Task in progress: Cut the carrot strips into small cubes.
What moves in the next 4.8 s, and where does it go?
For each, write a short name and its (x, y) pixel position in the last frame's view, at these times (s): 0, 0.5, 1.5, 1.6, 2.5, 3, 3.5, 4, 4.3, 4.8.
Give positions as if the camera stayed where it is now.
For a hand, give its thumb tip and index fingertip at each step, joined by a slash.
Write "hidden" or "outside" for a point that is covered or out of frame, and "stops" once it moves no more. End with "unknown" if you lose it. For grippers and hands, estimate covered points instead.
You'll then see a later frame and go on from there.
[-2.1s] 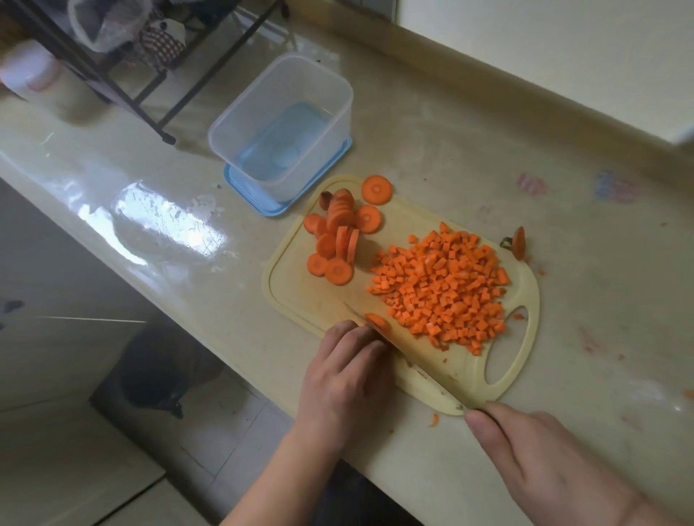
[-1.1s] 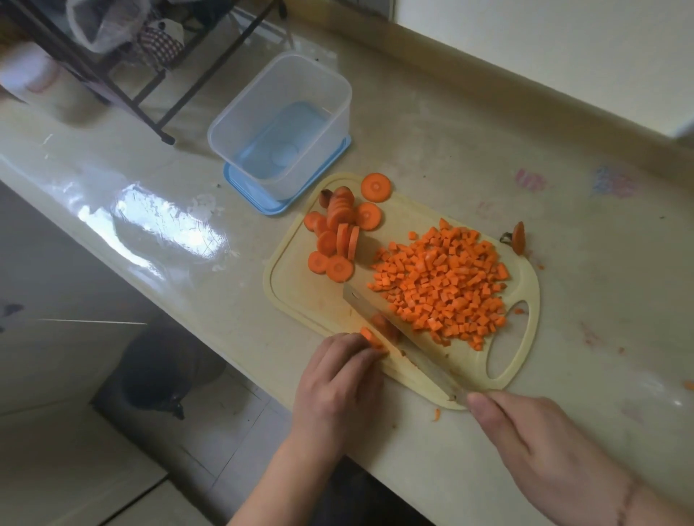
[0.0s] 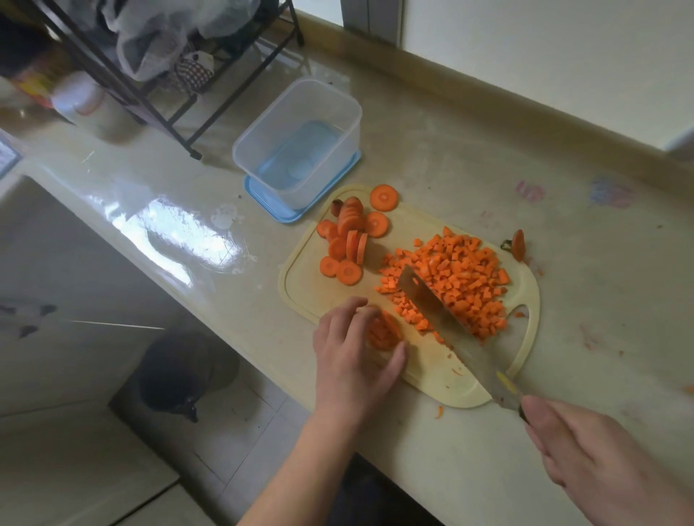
kitchen knife with black handle: (477, 360) (480, 372) (475, 375) (475, 375) (504, 386) (498, 383) (489, 394) (447, 371) (458, 364) (453, 375)
left hand: (404, 341)/(379, 313) (398, 335)/(374, 316) (398, 337)/(373, 316) (397, 336)/(377, 316) (387, 315)/(372, 311) (385, 342)/(393, 322) (383, 334)/(386, 319) (392, 334)/(378, 330) (394, 342)/(375, 325) (387, 348)/(388, 330)
right hand: (549, 412)/(530, 435) (540, 419)/(540, 444) (556, 440)/(538, 444) (552, 439)/(538, 445) (580, 465)/(577, 474) (540, 461)/(536, 504) (526, 468)/(528, 505) (510, 423)/(503, 439) (509, 398)/(513, 413) (534, 425)/(496, 419)

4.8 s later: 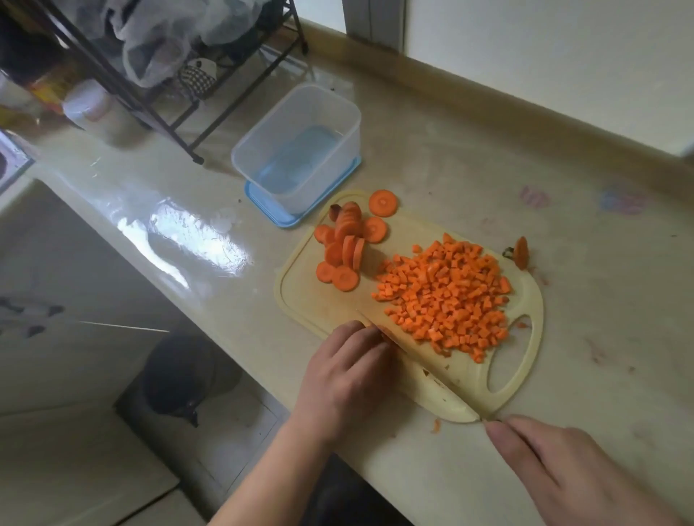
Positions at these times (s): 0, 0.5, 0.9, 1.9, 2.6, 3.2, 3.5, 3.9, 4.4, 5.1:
kitchen knife with black handle: (447, 388) (434, 368) (438, 391) (434, 404) (429, 382) (417, 402) (413, 385) (448, 343) (474, 362) (468, 362)
left hand: (383, 357)/(384, 339) (386, 356)/(385, 342) (383, 356)/(381, 346) (379, 360)/(376, 350) (373, 358)/(371, 353) (371, 360)/(371, 350) (371, 364)/(370, 352) (377, 352)/(378, 343) (363, 345)/(364, 347) (366, 347)/(376, 351)
right hand: (528, 445)/(494, 436) (488, 403)/(483, 432) (504, 433)/(478, 446) (499, 456)/(491, 469) (480, 426)/(480, 451) (470, 453)/(470, 469) (464, 420)/(475, 451) (504, 402)/(511, 423) (531, 460)/(524, 415) (527, 483)/(517, 412)

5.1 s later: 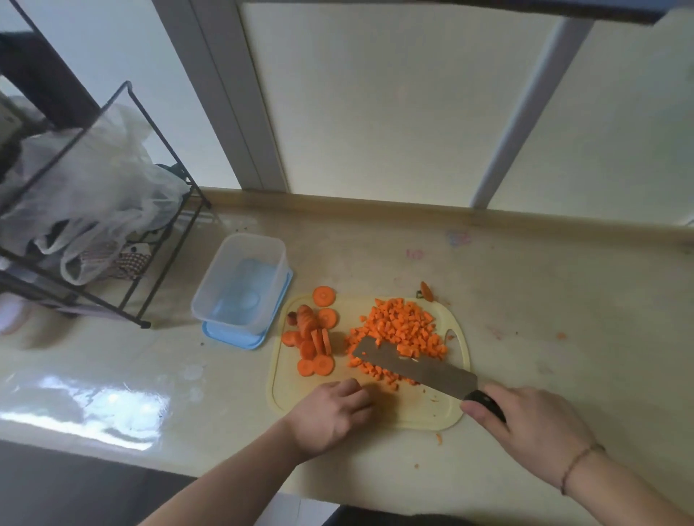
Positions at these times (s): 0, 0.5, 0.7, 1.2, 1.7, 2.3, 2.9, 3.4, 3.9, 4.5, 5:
kitchen knife with black handle: (436, 375) (437, 384) (436, 386) (448, 377) (469, 371) (439, 368) (432, 373) (470, 361) (462, 364) (462, 367) (470, 363)
left hand: (364, 409)/(371, 408) (355, 407)/(356, 407) (352, 410)/(357, 407) (352, 397)/(360, 392) (366, 354)/(386, 336) (401, 340)/(396, 328) (379, 324)/(381, 314) (358, 400)/(359, 401) (358, 407)/(363, 407) (369, 366)/(389, 358) (330, 342)/(320, 334)
right hand: (497, 420)/(477, 392) (495, 434)/(480, 405) (493, 438)/(480, 410) (511, 417)/(497, 399) (515, 397)/(528, 403) (493, 403)/(481, 381) (492, 411)/(475, 381) (514, 393)/(532, 406) (508, 400)/(531, 415) (498, 396)/(530, 420) (515, 396)/(538, 420)

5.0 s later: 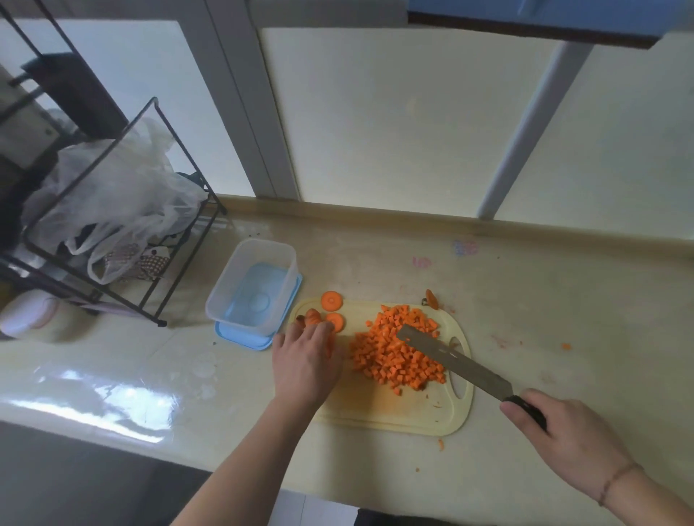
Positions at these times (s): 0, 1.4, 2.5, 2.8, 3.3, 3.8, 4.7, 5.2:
kitchen knife with black handle: (472, 370) (428, 412) (411, 408) (420, 412) (424, 403) (417, 406) (428, 420) (422, 420)
stack of carrot slices: (329, 343) (361, 411) (374, 402) (373, 403) (365, 396) (368, 395) (368, 400) (370, 408)
left hand: (336, 345)/(327, 338) (370, 417)/(348, 402) (380, 414)/(375, 402) (380, 417)/(374, 408) (372, 422)/(369, 402) (377, 409)/(373, 399) (376, 412)/(373, 408) (373, 418)/(368, 414)
right hand: (514, 403)/(537, 428) (456, 418)/(489, 437) (452, 414)/(461, 434) (458, 413)/(461, 435) (465, 403)/(465, 432) (461, 411)/(462, 435) (475, 424)/(475, 444) (469, 422)/(474, 448)

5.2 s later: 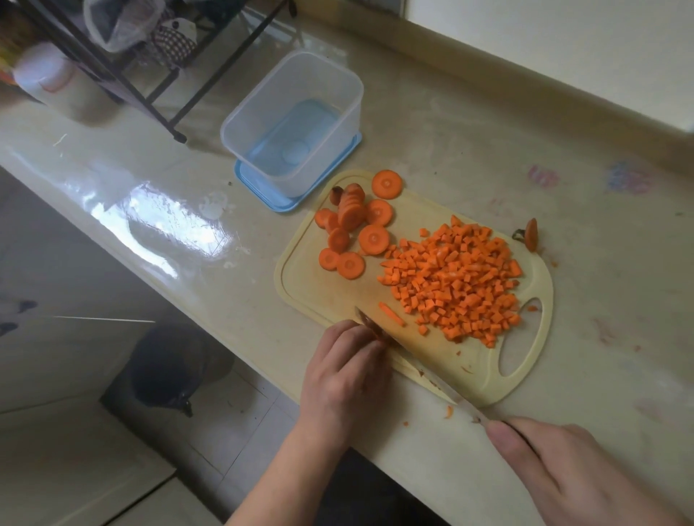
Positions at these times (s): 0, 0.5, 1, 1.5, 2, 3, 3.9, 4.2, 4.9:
kitchen knife with black handle: (440, 384) (426, 365) (440, 377) (448, 383) (505, 403) (521, 414) (498, 417) (486, 428) (501, 435)
stack of carrot slices: (380, 334) (376, 334) (379, 321) (380, 321) (384, 320) (385, 323) hidden hidden (387, 328)
left hand: (379, 346)/(375, 338) (375, 352)/(375, 339) (368, 339)/(372, 332) (365, 340)/(371, 335) (374, 312)/(380, 304) (380, 312)/(391, 302) (412, 355)/(424, 343) (409, 355)/(405, 355) (390, 308)/(391, 309)
right hand: (519, 437)/(494, 444) (474, 401)/(495, 438) (513, 423)/(495, 438) (526, 434)/(496, 429) (564, 453)/(595, 466) (574, 447)/(602, 457) (554, 465)/(584, 469) (544, 472)/(575, 477) (561, 474)/(586, 481)

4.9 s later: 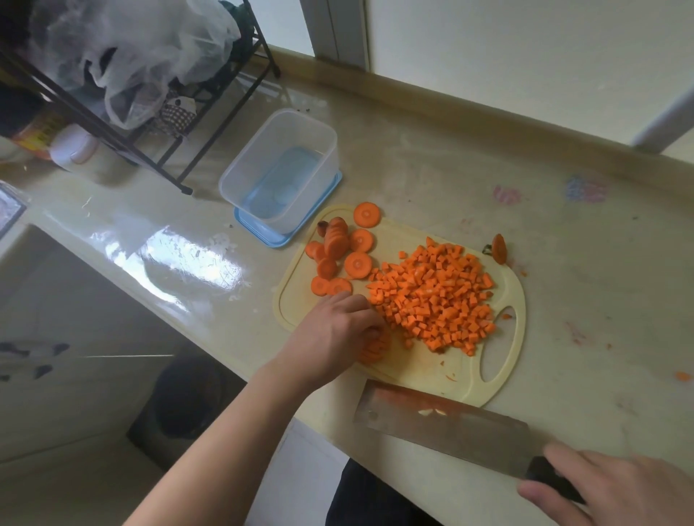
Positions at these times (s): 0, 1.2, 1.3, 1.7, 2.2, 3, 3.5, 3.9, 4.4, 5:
kitchen knife with black handle: (477, 435) (483, 438) (485, 438) (501, 446) (512, 455) (487, 457) (509, 440) (496, 428) (425, 368) (425, 362)
left hand: (375, 326)/(378, 327) (382, 343)/(386, 335) (381, 344)/(385, 335) (379, 348)/(387, 339) (361, 345)/(377, 340) (354, 341)/(375, 340) (366, 363)/(380, 341) (366, 363)/(375, 342) (375, 354)/(366, 337) (375, 351)/(368, 335)
right hand: (525, 465)/(559, 474) (527, 468)/(569, 473) (528, 470)/(570, 481) (546, 487)/(577, 484) (562, 519)/(589, 518) (535, 521)/outside (556, 514)/outside (543, 516)/(563, 507) (466, 404)/(496, 422) (465, 389)/(497, 410)

